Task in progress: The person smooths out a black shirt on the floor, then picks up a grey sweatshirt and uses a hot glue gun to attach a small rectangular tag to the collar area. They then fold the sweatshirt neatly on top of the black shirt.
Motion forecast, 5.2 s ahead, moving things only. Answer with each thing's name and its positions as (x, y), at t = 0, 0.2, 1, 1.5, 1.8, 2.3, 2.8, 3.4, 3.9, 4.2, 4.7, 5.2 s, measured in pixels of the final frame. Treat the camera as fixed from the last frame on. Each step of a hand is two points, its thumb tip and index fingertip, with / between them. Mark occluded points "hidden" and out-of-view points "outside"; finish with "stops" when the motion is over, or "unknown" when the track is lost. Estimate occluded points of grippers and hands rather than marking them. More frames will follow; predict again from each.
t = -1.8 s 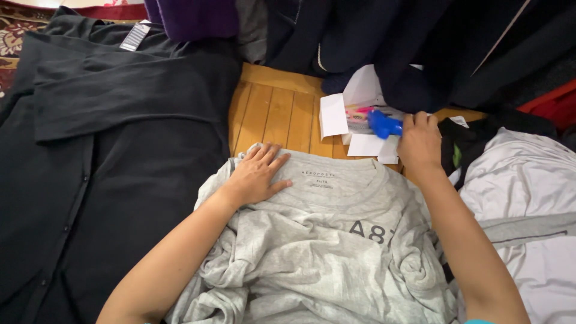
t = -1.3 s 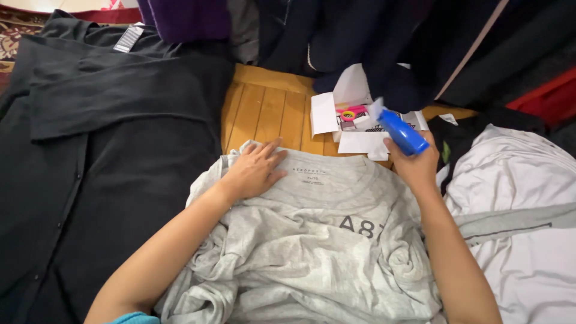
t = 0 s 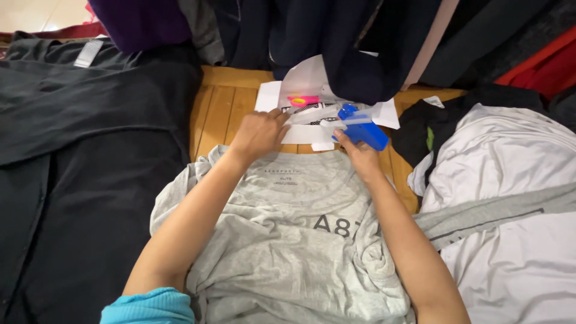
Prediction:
blue tagging gun: (362, 129) (368, 126) (322, 156) (318, 155) (318, 155) (316, 156) (316, 157) (313, 168) (310, 176) (319, 162) (315, 159) (314, 160)
black-and-white striped tag: hidden (295, 124) (285, 167) (260, 151) (260, 147) (259, 145) (265, 154) (269, 159) (275, 164) (291, 155) stops
grey A87 sweatshirt: (284, 241) (284, 241) (284, 241) (284, 241) (284, 241) (284, 241) (284, 241) (284, 241) (284, 241) (284, 241) (284, 241) (272, 241)
left hand: (286, 127)/(286, 118) (281, 120)/(283, 122) (277, 166)/(277, 156) (256, 143)/(255, 132) (254, 149)/(255, 140) (258, 149)/(248, 124) (265, 158)/(260, 134) (271, 159)/(273, 151) (273, 166)/(276, 160) (258, 162)/(265, 154) (247, 159)/(249, 144) (263, 164)/(258, 152)
right hand: (329, 122)/(340, 123) (336, 125)/(346, 129) (292, 175)/(294, 165) (291, 173)/(294, 164) (292, 172)/(293, 163) (292, 171)/(292, 161) (290, 171)/(292, 163) (297, 186)/(298, 172) (287, 183)/(287, 166) (298, 170)/(298, 164) (293, 162)/(290, 165) (290, 163)/(288, 166)

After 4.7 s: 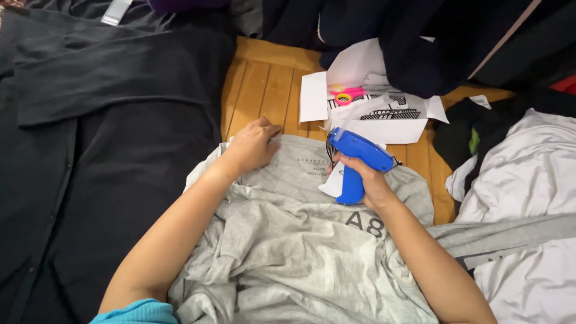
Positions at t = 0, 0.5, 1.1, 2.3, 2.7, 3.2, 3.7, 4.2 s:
black-and-white striped tag: (330, 149) (327, 151) (325, 159) (328, 151) (331, 156) (330, 162) hidden hidden
left hand: (276, 145)/(279, 129) (293, 153)/(289, 139) (298, 140)/(304, 140) (316, 135)/(309, 124) (322, 137)/(322, 129) (326, 147)/(325, 138) (329, 149)/(329, 138) (327, 146)/(329, 125)
right hand: (334, 156)/(328, 158) (330, 157)/(324, 159) (329, 165)/(328, 169) (337, 159)/(326, 163) (351, 155)/(334, 166) (348, 159)/(337, 169) (354, 157)/(335, 177) (350, 154)/(338, 178)

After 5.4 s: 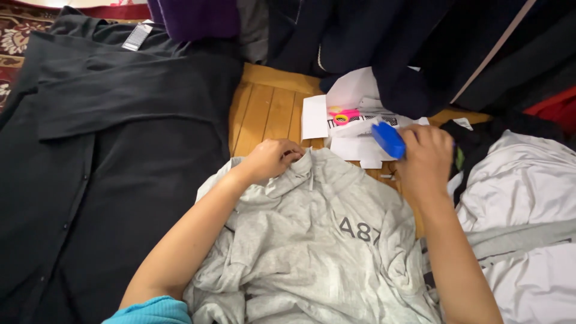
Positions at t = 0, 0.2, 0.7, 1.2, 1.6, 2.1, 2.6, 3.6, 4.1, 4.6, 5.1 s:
blue tagging gun: (389, 140) (367, 120) (379, 122) stops
black-and-white striped tag: hidden hidden hidden (309, 176) (308, 165) (329, 159) (355, 152) (327, 145) (318, 142) (315, 139) (325, 132)
grey A87 sweatshirt: (309, 241) (310, 244) (312, 241) (309, 239) (310, 240) (319, 236) (313, 219) (313, 232) (316, 229) (305, 220) (300, 208)
left hand: (300, 156)/(301, 153) (300, 158)/(304, 157) (282, 146)/(283, 139) (280, 170)/(278, 155) (274, 149)/(271, 140) (239, 154)/(227, 146) (213, 93)/(222, 90) (209, 163)/(199, 154) (169, 107)/(169, 105) (178, 166)/(159, 165) (135, 117)/(136, 108)
right hand: (403, 157)/(402, 134) (384, 141)/(378, 113) (370, 176)/(370, 166) (341, 150)/(345, 131) (354, 184)/(358, 175) (434, 170)/(442, 153) (435, 155)/(449, 138) (418, 224)/(429, 226) (513, 176)/(511, 181) (417, 182)/(434, 169) (462, 151)/(475, 154)

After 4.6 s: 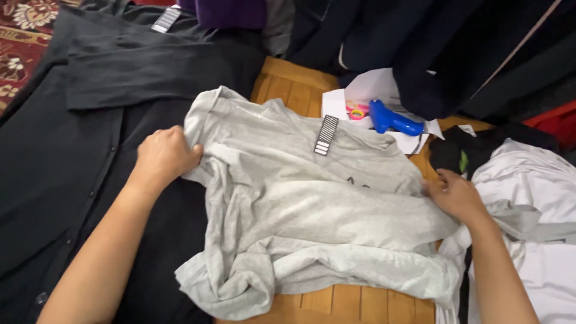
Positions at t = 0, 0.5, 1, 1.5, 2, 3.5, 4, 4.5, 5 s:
black-and-white striped tag: (326, 135) (339, 127) (331, 142) stops
grey A87 sweatshirt: (315, 209) (312, 197) (311, 202) (308, 203) (306, 200) (320, 210) (322, 213) (329, 211) (335, 213)
left hand: (198, 148)/(178, 146) (163, 95)/(165, 87) (200, 164)/(154, 187) (189, 165)/(166, 158) (165, 150)/(121, 133) (185, 144)/(177, 132) (168, 165)/(177, 169) (147, 149)/(162, 155) (135, 188)/(148, 196)
right hand: (423, 180)/(438, 170) (466, 155)/(478, 158) (423, 222)/(429, 234) (428, 209)/(429, 210) (479, 183)/(480, 173) (467, 229)/(480, 213) (472, 237)/(471, 238) (532, 241)/(533, 238) (557, 290)/(556, 261)

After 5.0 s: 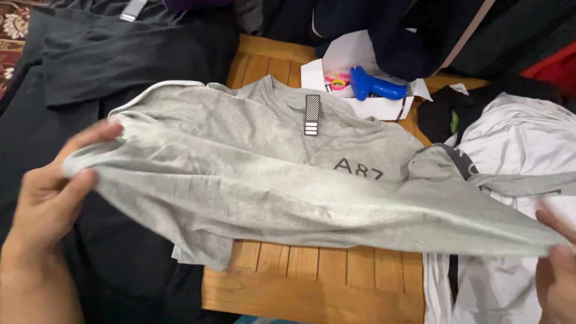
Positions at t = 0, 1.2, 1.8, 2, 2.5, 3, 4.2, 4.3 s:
grey A87 sweatshirt: (304, 184) (300, 187) (289, 184) (292, 185) (294, 168) (302, 164) (292, 187) (297, 185)
left hand: (91, 174)/(108, 181) (133, 111)/(127, 109) (151, 130)/(157, 132) (126, 111)/(136, 108) (110, 74)/(119, 70) (141, 93)/(160, 92) (213, 128)/(196, 98) (218, 135)/(204, 92)
right hand: (546, 244)/(545, 215) (219, 136)/(217, 114) (196, 63)/(187, 62) (194, 75)/(188, 76) (121, 194)/(121, 181) (101, 218)/(50, 179) (191, 54)/(171, 13) (216, 67)/(195, 21)

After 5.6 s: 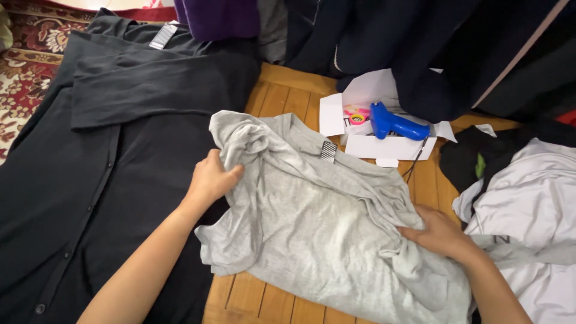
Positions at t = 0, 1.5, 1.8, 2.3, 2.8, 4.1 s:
grey A87 sweatshirt: (322, 221) (152, 152) (172, 110) (167, 119) (156, 115) (183, 126)
left hand: (239, 167)/(224, 161) outside (94, 54)/(57, 52) (40, 76)/(34, 56) (130, 57)/(136, 46) (136, 29)/(128, 14)
right hand: (400, 229)/(403, 212) (240, 125)/(253, 80) (233, 72)/(256, 49) (269, 42)/(269, 38) (195, 72)/(193, 60) (235, 43)/(246, 31)

